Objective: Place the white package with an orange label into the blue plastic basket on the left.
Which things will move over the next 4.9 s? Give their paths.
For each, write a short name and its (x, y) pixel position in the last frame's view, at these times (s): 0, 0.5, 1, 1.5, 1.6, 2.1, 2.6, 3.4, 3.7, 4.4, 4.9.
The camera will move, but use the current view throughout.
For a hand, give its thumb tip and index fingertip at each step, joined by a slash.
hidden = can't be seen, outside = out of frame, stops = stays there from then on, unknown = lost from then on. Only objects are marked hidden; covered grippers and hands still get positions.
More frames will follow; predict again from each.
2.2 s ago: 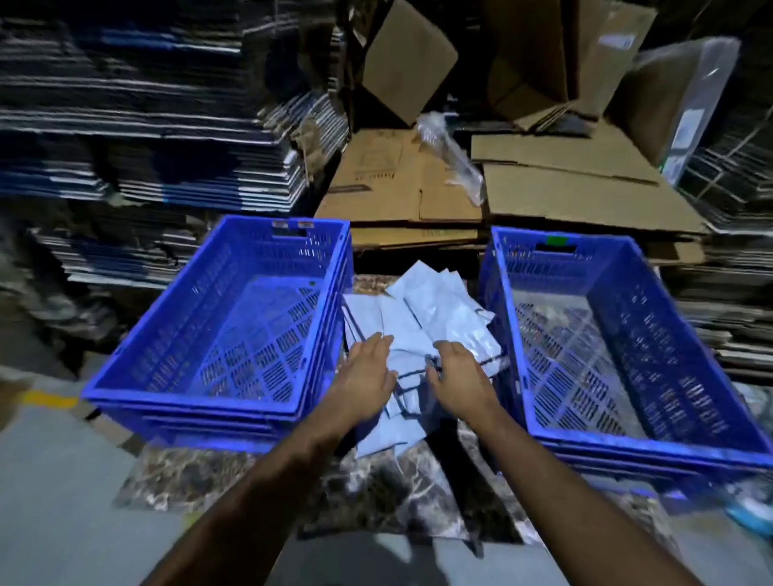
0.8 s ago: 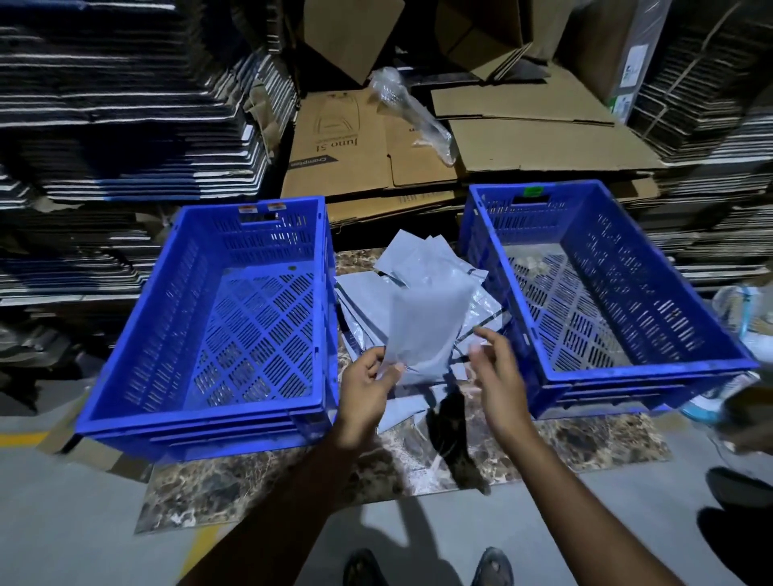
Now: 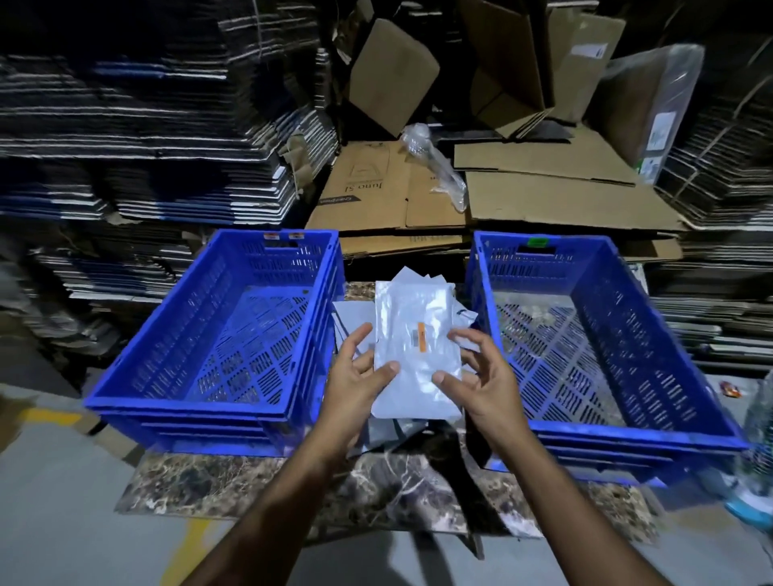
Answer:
small white package with orange label: (417, 349) (372, 342) (262, 302) (251, 303) (249, 303) (251, 303) (259, 305) stops
long white package with orange label: hidden hidden hidden hidden hidden hidden (346, 334) (377, 324) (374, 316) (362, 326) (369, 327)
left hand: (396, 367)/(378, 329) (353, 354)/(347, 336) (216, 315)/(207, 296) (201, 315)/(196, 280) (201, 316)/(197, 281) (200, 315)/(200, 284) (273, 323)/(283, 311) (370, 322)/(350, 328) (349, 334)/(336, 335) (334, 334)/(333, 294) (345, 347)/(333, 282)
right hand: (433, 373)/(448, 332) (389, 378)/(396, 324) (255, 328)/(271, 288) (241, 313)/(258, 289) (242, 311)/(258, 288) (254, 298)/(263, 284) (362, 330)/(366, 320) (431, 354)/(429, 340) (385, 327)/(387, 307) (372, 346)/(380, 304) (373, 358)/(378, 306)

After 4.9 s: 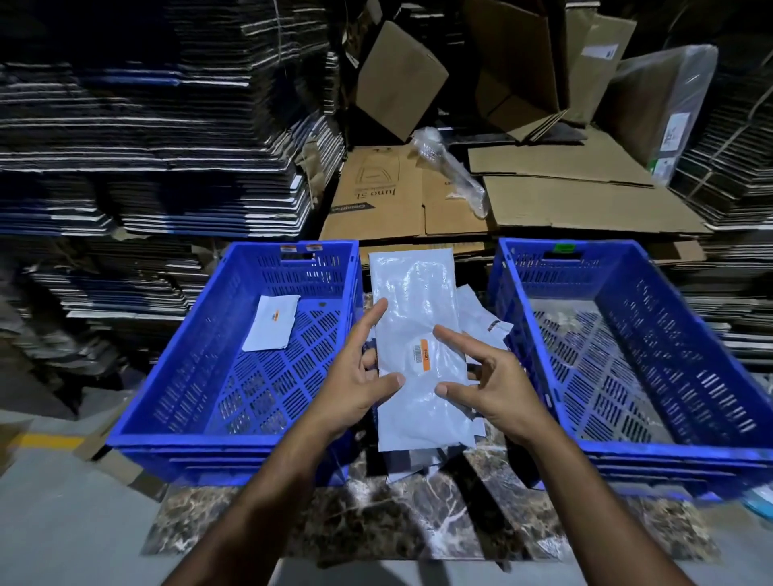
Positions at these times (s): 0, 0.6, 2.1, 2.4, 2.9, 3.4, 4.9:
long white package with orange label: (419, 349) (395, 346) (260, 330) stops
crumpled white package with orange label: hidden hidden (427, 374) (427, 374) (426, 371) (430, 375) (410, 371)
left hand: (402, 375)/(386, 305) (365, 366)/(343, 313) (220, 339)/(220, 301) (275, 346)/(280, 312) (424, 374)/(403, 374) (434, 382)/(421, 386) (374, 349)/(382, 337)
right hand: (436, 386)/(436, 329) (422, 377)/(419, 317) (260, 324)/(269, 305) (310, 324)/(305, 308) (479, 401)/(468, 390) (506, 408)/(496, 401) (425, 411)/(421, 355)

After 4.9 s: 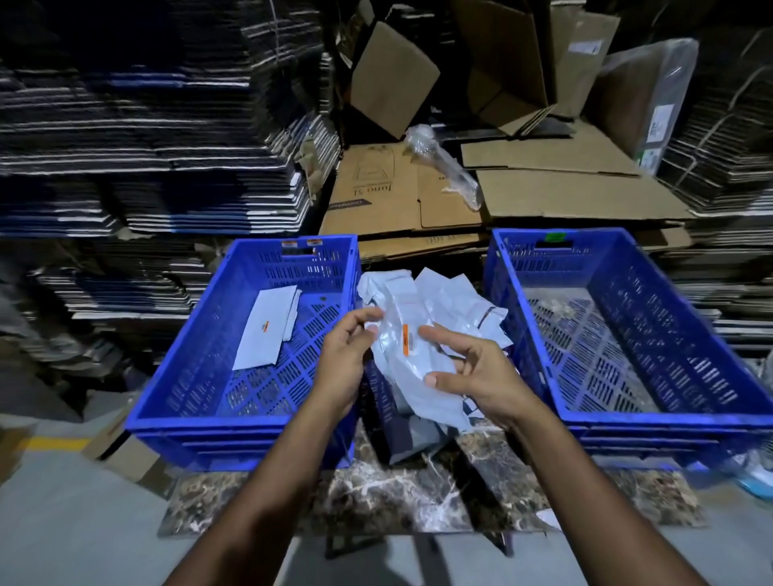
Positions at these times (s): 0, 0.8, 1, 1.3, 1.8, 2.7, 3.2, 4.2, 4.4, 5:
crumpled white package with orange label: (411, 348) (316, 343) (273, 323) (272, 315) (275, 313) (280, 339) stops
white package with orange label: hidden hidden hidden (411, 360) (411, 360) (415, 353) (426, 323) (425, 330) (424, 333) (320, 324)
left hand: (376, 329)/(384, 318) (316, 341)/(297, 306) (268, 328)/(258, 296) (262, 319)/(261, 290) (300, 317)/(285, 293) (423, 360)/(401, 378) (401, 335)/(397, 322) (409, 366)/(400, 323) (408, 371)/(399, 328) (310, 359)/(294, 326)
right hand: (425, 382)/(421, 333) (372, 348)/(369, 319) (318, 332)/(324, 305) (306, 346)/(330, 314) (308, 342)/(336, 307) (468, 419)/(468, 386) (449, 343)/(458, 312) (446, 354)/(446, 326) (441, 360)/(442, 330) (391, 347)/(384, 326)

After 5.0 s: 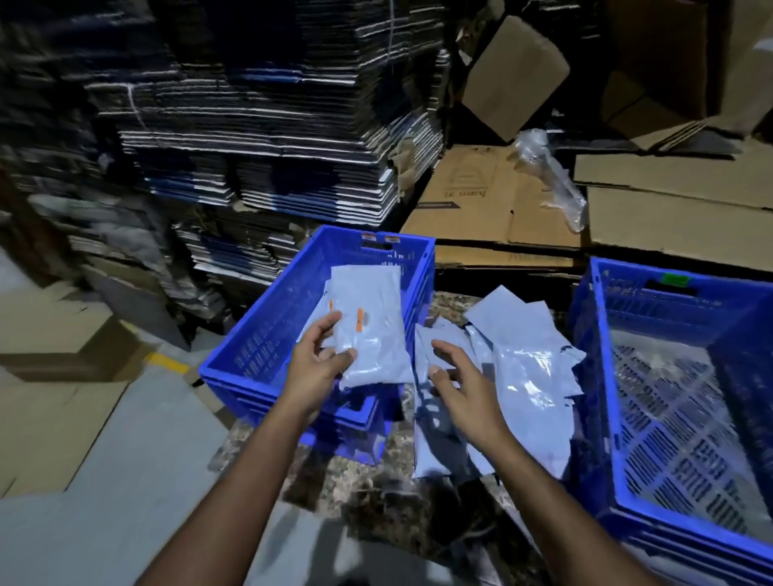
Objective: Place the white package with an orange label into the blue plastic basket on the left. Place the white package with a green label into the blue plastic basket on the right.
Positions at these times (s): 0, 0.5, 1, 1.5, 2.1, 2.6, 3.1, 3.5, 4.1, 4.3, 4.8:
white package with orange label: (368, 325) (338, 304) stops
flat white package with green label: (444, 375) (444, 375) (444, 375) (444, 375) (461, 378) (474, 362) (448, 383) (450, 357) (533, 344) (640, 336) (623, 353)
left hand: (352, 356)/(344, 321) (318, 317)/(319, 292) (333, 309)/(329, 290) (411, 344)/(421, 332) (465, 384)/(445, 375) (447, 364)/(447, 338) (429, 362)/(433, 342) (440, 382)/(432, 336) (477, 354)/(475, 322) (552, 361)/(549, 322) (621, 366)/(617, 328)
right hand: (433, 366)/(431, 341) (360, 333)/(393, 305) (362, 340)/(397, 305) (438, 381)/(458, 359) (505, 445)/(517, 415) (486, 380)/(490, 357) (480, 367)/(465, 365) (473, 388)/(482, 347) (541, 380)/(565, 337) (650, 365)/(678, 329) (631, 374)/(639, 350)

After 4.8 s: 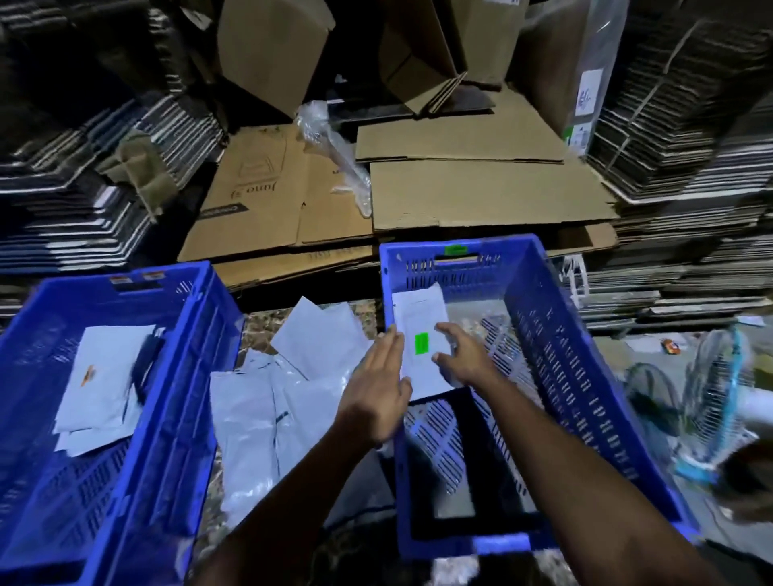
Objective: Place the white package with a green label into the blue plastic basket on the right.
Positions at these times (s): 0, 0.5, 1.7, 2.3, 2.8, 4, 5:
flat white package with green label: (424, 341) (424, 356) (419, 373) stops
glossy white package with orange label: (324, 423) (324, 423) (276, 481) (230, 473) (207, 448) (70, 409) (70, 409)
left hand: (407, 373)/(398, 329) (399, 392)/(389, 352) (224, 478)/(224, 437) (159, 544)/(138, 466) (135, 533)/(104, 463) outside (108, 496)/(123, 474)
right hand: (435, 359)/(440, 329) (436, 348)/(436, 329) (273, 506)/(295, 457) (247, 482)/(221, 465) (180, 547)/(184, 474) (82, 407)/(83, 376) (254, 486)/(247, 476)

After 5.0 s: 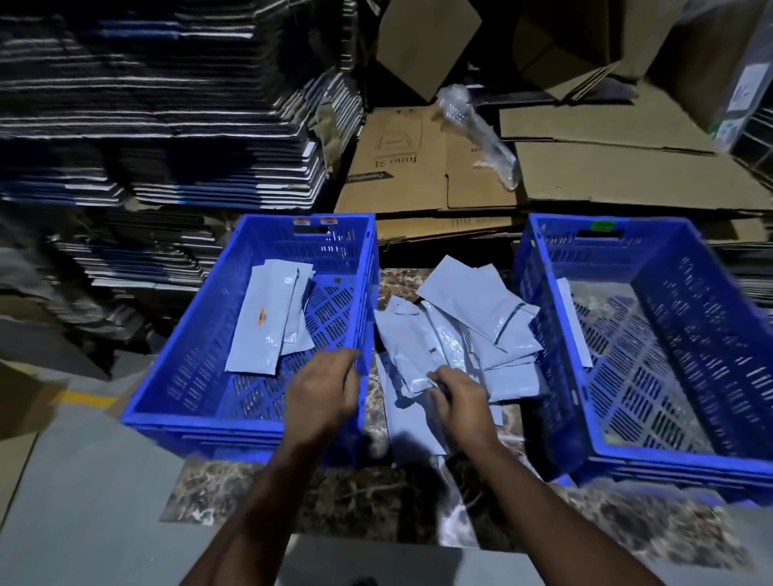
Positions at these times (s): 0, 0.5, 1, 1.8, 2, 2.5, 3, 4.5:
wrinkled white package with green label: (412, 348) (435, 340) (475, 393) (479, 377) (496, 374) (629, 334) (581, 401) (605, 393)
left hand: (352, 367)/(356, 355) (436, 380)/(426, 354) (428, 351)/(437, 339) (469, 385)/(464, 336) (494, 379)/(486, 331) (403, 343)/(372, 307) (394, 358)/(368, 315) (406, 360)/(372, 313)
right hand: (436, 391)/(431, 382) (470, 416)/(473, 390) (474, 376)/(474, 360) (484, 418)/(491, 347) (503, 409)/(513, 342) (638, 351)/(648, 303) (620, 432)/(592, 406) (656, 419)/(651, 417)

